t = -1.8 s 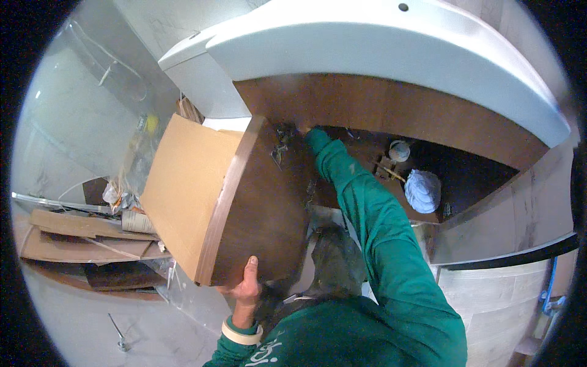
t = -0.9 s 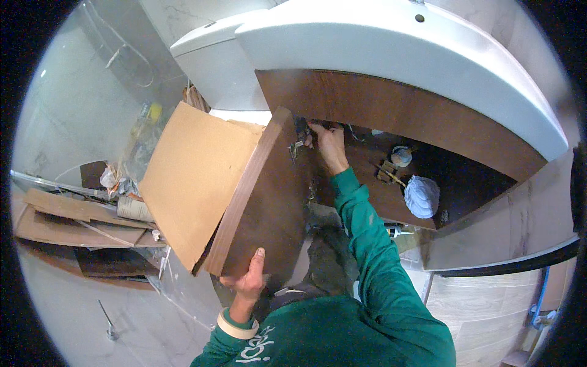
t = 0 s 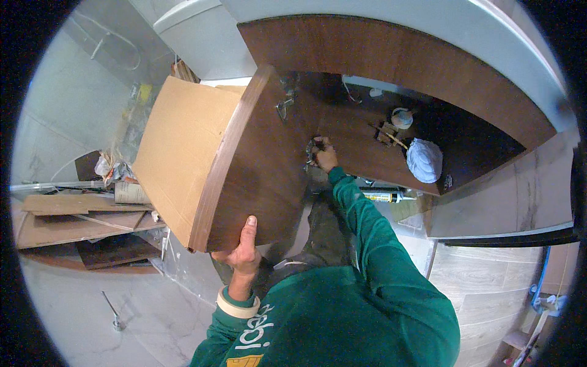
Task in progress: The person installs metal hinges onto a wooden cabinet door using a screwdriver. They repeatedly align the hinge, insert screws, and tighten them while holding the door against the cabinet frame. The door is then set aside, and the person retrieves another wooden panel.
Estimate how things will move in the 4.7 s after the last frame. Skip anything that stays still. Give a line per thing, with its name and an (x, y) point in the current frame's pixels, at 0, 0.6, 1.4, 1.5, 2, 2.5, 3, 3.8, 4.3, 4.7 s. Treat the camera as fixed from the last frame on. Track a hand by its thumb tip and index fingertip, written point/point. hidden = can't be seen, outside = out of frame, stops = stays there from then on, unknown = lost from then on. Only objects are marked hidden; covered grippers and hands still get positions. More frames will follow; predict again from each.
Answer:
left hand: (248, 221)/(218, 209) (252, 224)/(223, 212) (239, 224)/(221, 215) (235, 224)/(219, 214) (224, 226)/(196, 211) (249, 238)/(235, 220) (252, 237)/(238, 220) (257, 239)/(243, 217) (242, 245)/(220, 223) (239, 242)/(228, 229)
right hand: (311, 147)/(313, 138) (313, 144)/(313, 141) (295, 121)/(306, 94) (286, 115)/(298, 85) (283, 111)/(292, 82) (289, 111)/(297, 98) (294, 109)/(299, 93) (289, 108)/(297, 94) stops

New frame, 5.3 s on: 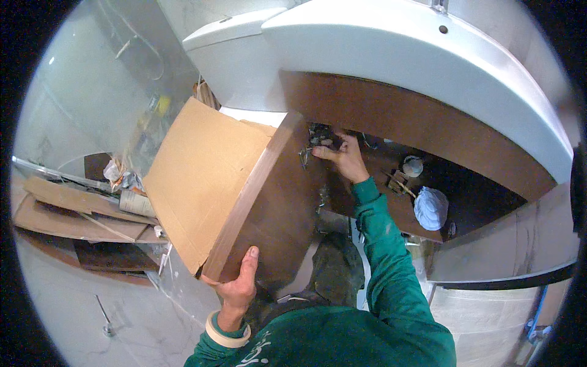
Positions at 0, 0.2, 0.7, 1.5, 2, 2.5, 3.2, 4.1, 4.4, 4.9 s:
dark brown wooden cabinet door with metal hinges: (269, 204) (271, 206) (265, 204) (265, 208) (268, 207) (265, 209) (266, 211) (266, 213) stops
left hand: (250, 254)/(207, 239) (248, 250)/(207, 247) (241, 253)/(219, 244) (242, 261)/(219, 249) (248, 261)/(227, 248) (233, 269)/(208, 256) (239, 262)/(213, 250) (239, 270)/(217, 258) (244, 277)/(222, 266) (245, 277)/(229, 267)
right hand: (313, 152)/(317, 137) (312, 152)/(315, 135) (332, 186)/(334, 181) (325, 189)/(328, 186) (325, 194)/(328, 189) (328, 177)/(333, 158) (315, 164)/(326, 133) (308, 164)/(325, 131) stops

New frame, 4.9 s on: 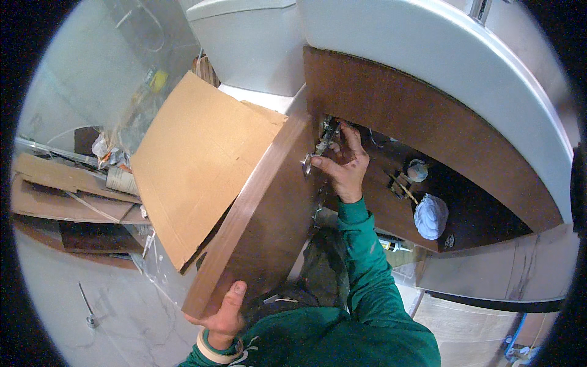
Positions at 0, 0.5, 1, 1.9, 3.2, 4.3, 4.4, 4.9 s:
dark brown wooden cabinet door with metal hinges: (264, 218) (271, 213) (280, 212) (267, 204) (267, 208) (287, 216) (284, 210) (277, 208)
left hand: (235, 285)/(218, 273) (243, 278)/(226, 261) (240, 268)/(217, 249) (229, 272)/(203, 250) (245, 288)/(225, 262) (266, 279)/(257, 280) (265, 273)/(254, 276) (255, 276)/(230, 270)
right hand: (311, 157)/(336, 124) (317, 151)/(335, 129) (315, 151)/(329, 133) (313, 150)/(329, 131) (314, 150)/(333, 132) (320, 146)/(331, 128) (321, 144)/(332, 125) (333, 99)/(338, 91)

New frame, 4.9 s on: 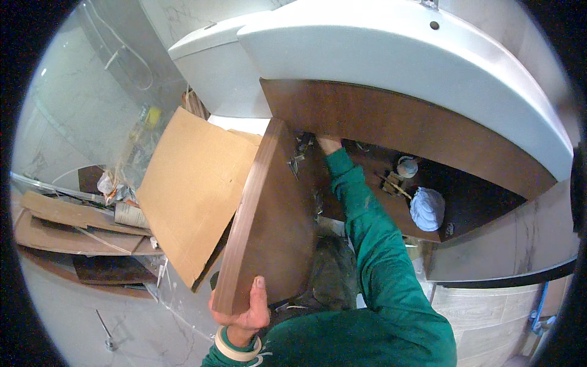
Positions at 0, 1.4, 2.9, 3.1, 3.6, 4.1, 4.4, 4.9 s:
dark brown wooden cabinet door with metal hinges: (271, 220) (277, 227) (211, 328) (209, 316) (204, 322) (233, 292) (245, 297) (265, 265)
left hand: (256, 282)/(231, 276) (261, 290)/(244, 271) outside/(162, 350) (165, 364)/(164, 348) (118, 356)/(131, 325) (186, 330)/(161, 294) (189, 347)/(164, 307) (194, 338)/(163, 305)
right hand: (310, 115)/(314, 107) (325, 136)/(322, 138) (270, 288)/(267, 265) (270, 284)/(262, 267) (272, 283)/(262, 266) (271, 263)/(266, 250) (289, 258)/(281, 244) (327, 212)/(314, 187)

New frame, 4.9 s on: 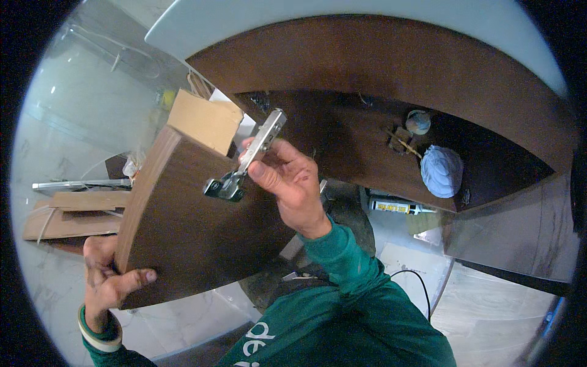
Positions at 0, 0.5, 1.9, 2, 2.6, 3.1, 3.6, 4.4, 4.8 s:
dark brown wooden cabinet door with metal hinges: (200, 220) (217, 198) (227, 180) (226, 180) (225, 180) (226, 180) (224, 181) (226, 180) (229, 178)
left hand: (150, 280)/(136, 254) (175, 241)/(169, 224) (193, 203)/(188, 196) (192, 203)/(188, 195) (191, 201)/(187, 191) (194, 199)/(187, 191) (194, 203)/(190, 193) (195, 195)/(194, 188) (191, 200)/(191, 198)
right hand: (252, 168)/(246, 144) (273, 140)/(273, 126) (265, 125)/(268, 116) (265, 125)/(268, 117) (265, 124)/(267, 116) (265, 123)/(279, 100) (259, 132)/(270, 109) (263, 125)/(274, 106) (262, 121)/(276, 106)

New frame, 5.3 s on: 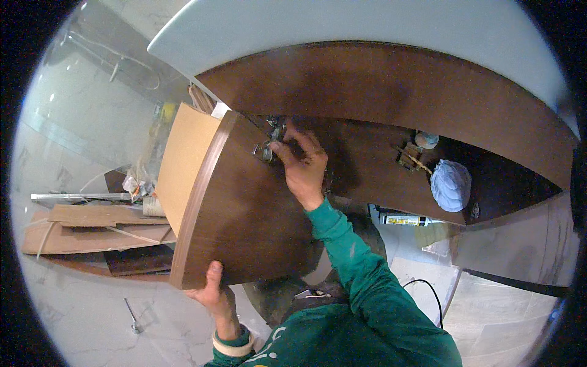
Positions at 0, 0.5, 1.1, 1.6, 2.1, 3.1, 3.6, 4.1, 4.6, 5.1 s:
left hand: (218, 270)/(193, 254) (212, 271)/(193, 262) (217, 264)/(211, 260) (217, 266)/(204, 255) (215, 256)/(204, 250) (210, 267)/(202, 260) (209, 269)/(204, 261) (211, 265)/(210, 257) (212, 263)/(207, 256) (211, 262)/(201, 253)
right hand: (274, 146)/(286, 125) (273, 147)/(284, 127) (278, 142)/(291, 121) (283, 103)/(289, 92) (289, 99)/(293, 89) (290, 127)/(296, 114) (279, 138)/(287, 120) (282, 135)/(292, 124) (279, 135)/(286, 127) (286, 128)/(290, 122)

